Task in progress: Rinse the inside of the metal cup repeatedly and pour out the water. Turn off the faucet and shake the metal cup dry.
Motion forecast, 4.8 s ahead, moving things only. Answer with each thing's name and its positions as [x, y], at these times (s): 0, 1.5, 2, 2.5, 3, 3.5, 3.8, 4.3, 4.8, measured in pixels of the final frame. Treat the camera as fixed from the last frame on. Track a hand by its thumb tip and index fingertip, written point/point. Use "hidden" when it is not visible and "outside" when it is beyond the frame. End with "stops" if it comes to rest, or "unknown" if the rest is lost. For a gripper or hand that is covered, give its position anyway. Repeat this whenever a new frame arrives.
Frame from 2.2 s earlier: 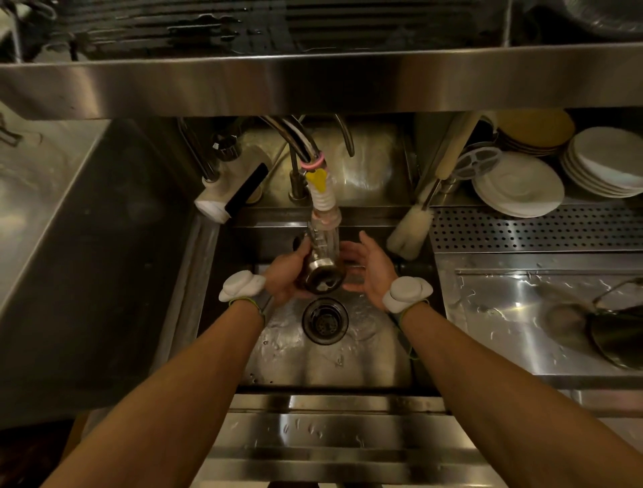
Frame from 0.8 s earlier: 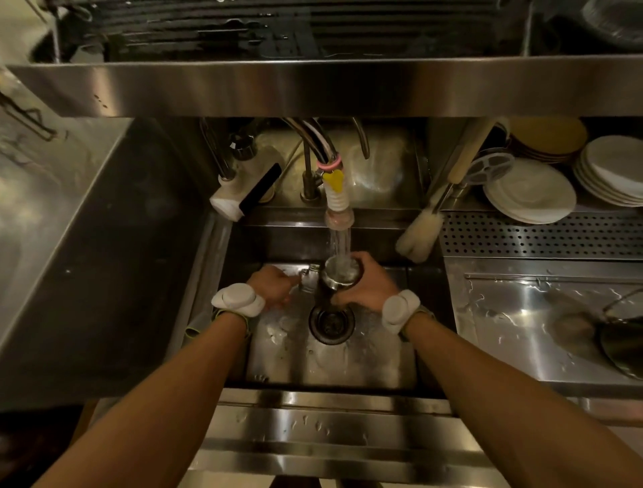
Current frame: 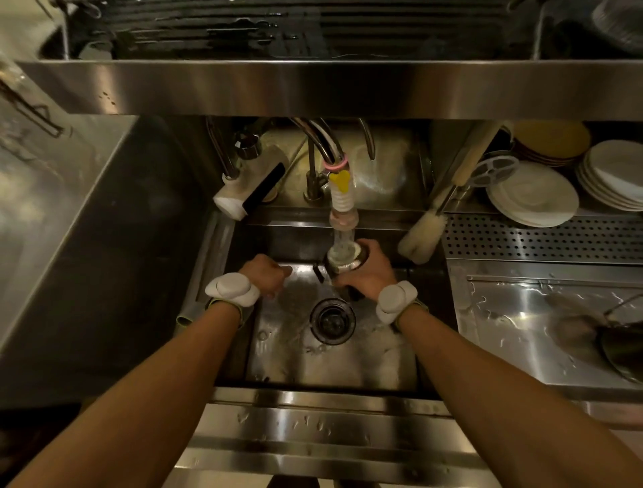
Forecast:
small steel pitcher cup: [345, 265] [339, 274] [342, 270] [339, 298] [342, 275] [341, 294] [346, 303] [419, 292] [552, 318]
right hand: [331, 283]/[355, 244] [331, 291]/[351, 251] [326, 290]/[351, 245] [336, 284]/[336, 275] [337, 279]/[348, 255] [335, 299]/[339, 279] [342, 304]/[346, 284] [434, 273]/[423, 263] [581, 289]/[561, 310]

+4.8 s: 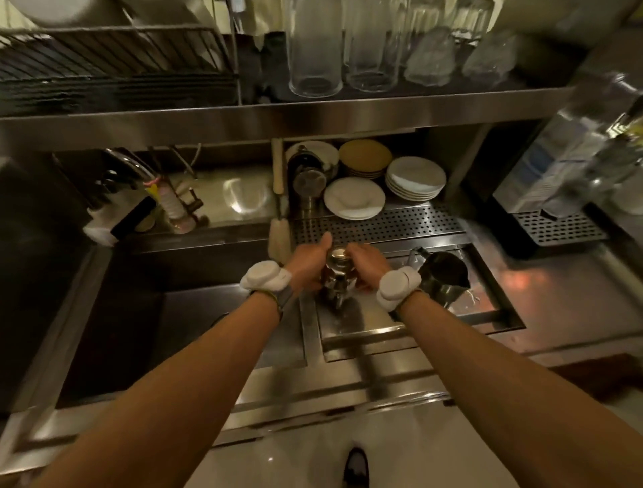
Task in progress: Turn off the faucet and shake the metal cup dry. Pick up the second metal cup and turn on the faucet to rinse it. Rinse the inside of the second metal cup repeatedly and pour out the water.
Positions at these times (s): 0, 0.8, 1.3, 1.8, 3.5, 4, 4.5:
small steel pitcher cup: [339, 270] hidden hidden [321, 271] stops
larger steel pitcher cup: [442, 278] [442, 278] [425, 275] [284, 229] [217, 272] [212, 271] [216, 268]
left hand: [333, 231]/[339, 258] [399, 233]/[398, 243] [412, 245]/[405, 232] [250, 208]/[246, 199] [133, 186]/[133, 172] unknown
right hand: [345, 244]/[339, 262] [401, 253]/[405, 237] [418, 270]/[439, 238] [267, 230]/[300, 172] [197, 290]/[213, 251] [190, 286]/[208, 250] [192, 282]/[211, 247]

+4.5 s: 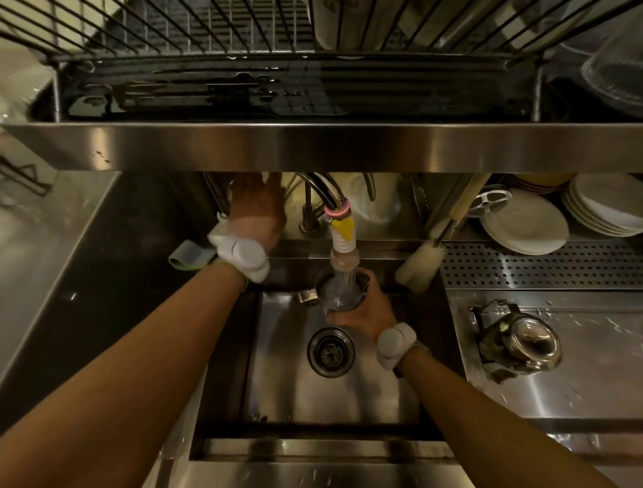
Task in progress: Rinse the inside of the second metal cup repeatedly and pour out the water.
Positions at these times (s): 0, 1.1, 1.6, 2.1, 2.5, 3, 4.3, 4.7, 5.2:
larger steel pitcher cup: [342, 291] [340, 298] [344, 300] [345, 300] [351, 304] [333, 310] [343, 310] [347, 302] [310, 318]
left hand: [273, 196]/[269, 183] [275, 312]/[281, 311] [279, 311]/[286, 311] [277, 314]/[282, 316] [276, 315]/[281, 316] [269, 311]/[276, 312] [281, 302]/[282, 304] [300, 294]/[300, 308] [304, 310]/[303, 324]
right hand: [328, 317]/[350, 273] [325, 325]/[347, 283] [327, 326]/[351, 283] [330, 329]/[351, 284] [335, 327]/[354, 283] [329, 337]/[339, 290] [337, 336]/[347, 289] [340, 332]/[355, 287] [345, 347]/[362, 301]

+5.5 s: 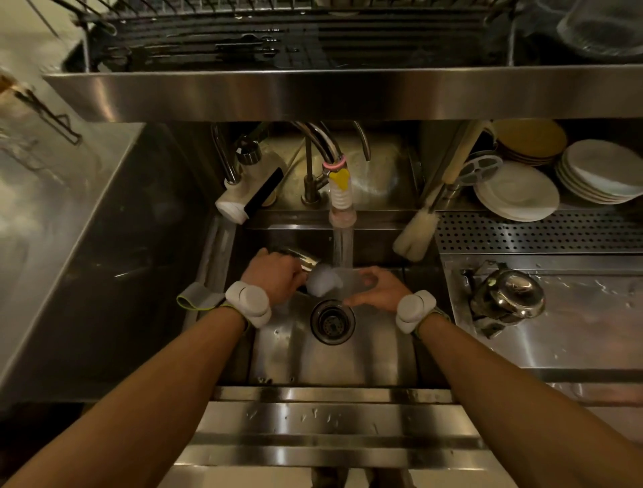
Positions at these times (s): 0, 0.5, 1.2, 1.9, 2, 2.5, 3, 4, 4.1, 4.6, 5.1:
larger steel pitcher cup: [304, 271] [294, 248] [342, 268] [340, 264] [346, 270] [342, 270] [350, 263] [352, 264] [348, 262] [321, 279] [296, 258]
left hand: [305, 268]/[296, 274] [304, 264]/[300, 255] [313, 267]/[319, 273] [306, 246]/[312, 261] [305, 247]/[312, 263] [289, 248]/[294, 266] [288, 255]/[290, 272] [306, 255]/[310, 267] [314, 263]/[318, 271] [306, 272]/[305, 275] [300, 269]/[296, 266]
right hand: [344, 305]/[358, 274] [345, 303]/[359, 276] [366, 252]/[355, 273] [353, 248]/[339, 261] [356, 251]/[344, 264] [354, 249]/[340, 260] [360, 247]/[349, 250] [352, 256]/[355, 255] [349, 247]/[349, 256] [382, 257]/[371, 269] [382, 253]/[366, 267]

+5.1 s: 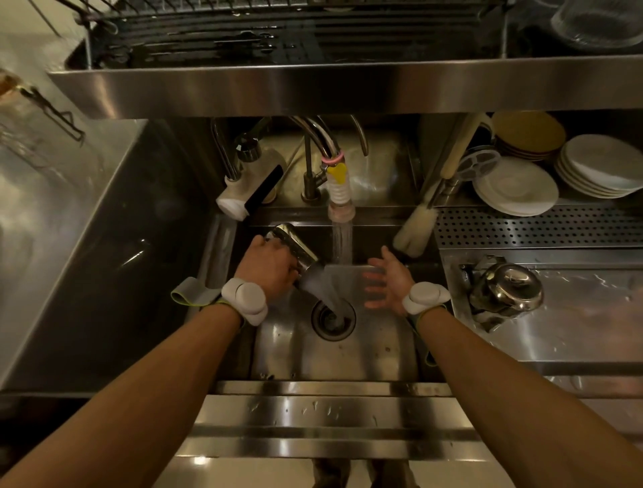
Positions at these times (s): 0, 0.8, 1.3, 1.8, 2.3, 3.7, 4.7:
larger steel pitcher cup: [296, 254] [332, 261] [342, 267] [341, 267] [336, 263] [342, 261] [344, 270]
left hand: [300, 265]/[296, 262] [308, 262]/[311, 266] [311, 270]/[317, 270] [281, 250]/[280, 254] [284, 258]/[283, 262] [283, 267]/[282, 275] [289, 266]/[288, 275]
right hand: [381, 249]/[366, 263] [375, 248]/[360, 266] [342, 262]/[338, 254] [348, 244]/[337, 253] [346, 242]/[333, 254] [351, 243]/[342, 253] [348, 247]/[339, 257]

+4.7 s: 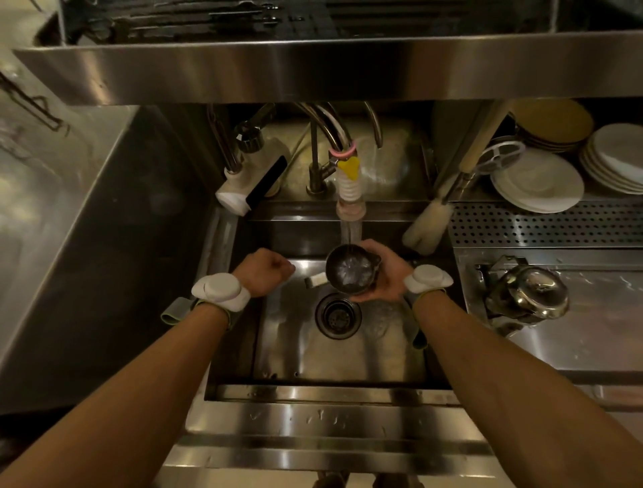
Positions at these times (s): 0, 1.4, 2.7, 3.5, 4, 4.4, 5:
larger steel pitcher cup: [352, 270] [308, 242] [352, 259] [357, 244] [343, 253] [354, 257] [345, 253]
left hand: [294, 265]/[292, 274] [317, 268]/[314, 260] [312, 238]/[325, 244] [315, 225]/[335, 234] [327, 239]/[331, 245] [332, 242]/[337, 247] [319, 237]/[332, 246]
right hand: [356, 245]/[346, 256] [389, 249]/[375, 265] [379, 233]/[357, 249] [385, 221]/[358, 236] [381, 229]/[356, 246] [372, 242]/[354, 254] [366, 237]/[352, 242]

